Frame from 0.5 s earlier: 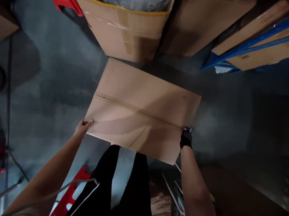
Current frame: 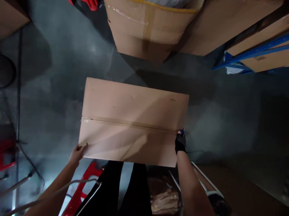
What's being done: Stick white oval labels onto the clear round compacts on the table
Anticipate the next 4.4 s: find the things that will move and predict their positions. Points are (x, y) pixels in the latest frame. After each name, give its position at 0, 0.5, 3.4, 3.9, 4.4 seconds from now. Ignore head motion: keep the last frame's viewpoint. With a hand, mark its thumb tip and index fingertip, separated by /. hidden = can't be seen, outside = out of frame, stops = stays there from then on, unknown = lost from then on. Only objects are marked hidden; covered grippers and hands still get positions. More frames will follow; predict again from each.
taped brown cardboard box: (133, 124) (129, 124) (121, 125) (120, 127) (114, 124)
small blue box cutter: (182, 131) hidden (88, 110) (93, 116) hidden

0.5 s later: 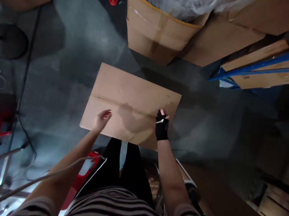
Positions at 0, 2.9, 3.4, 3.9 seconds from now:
taped brown cardboard box: (131, 108) (124, 108) (122, 110) (118, 107)
small blue box cutter: hidden (97, 91) (100, 98) hidden
left hand: (111, 116)/(109, 111) (98, 102)/(101, 100) (102, 99)/(103, 100) (88, 109)/(91, 112)

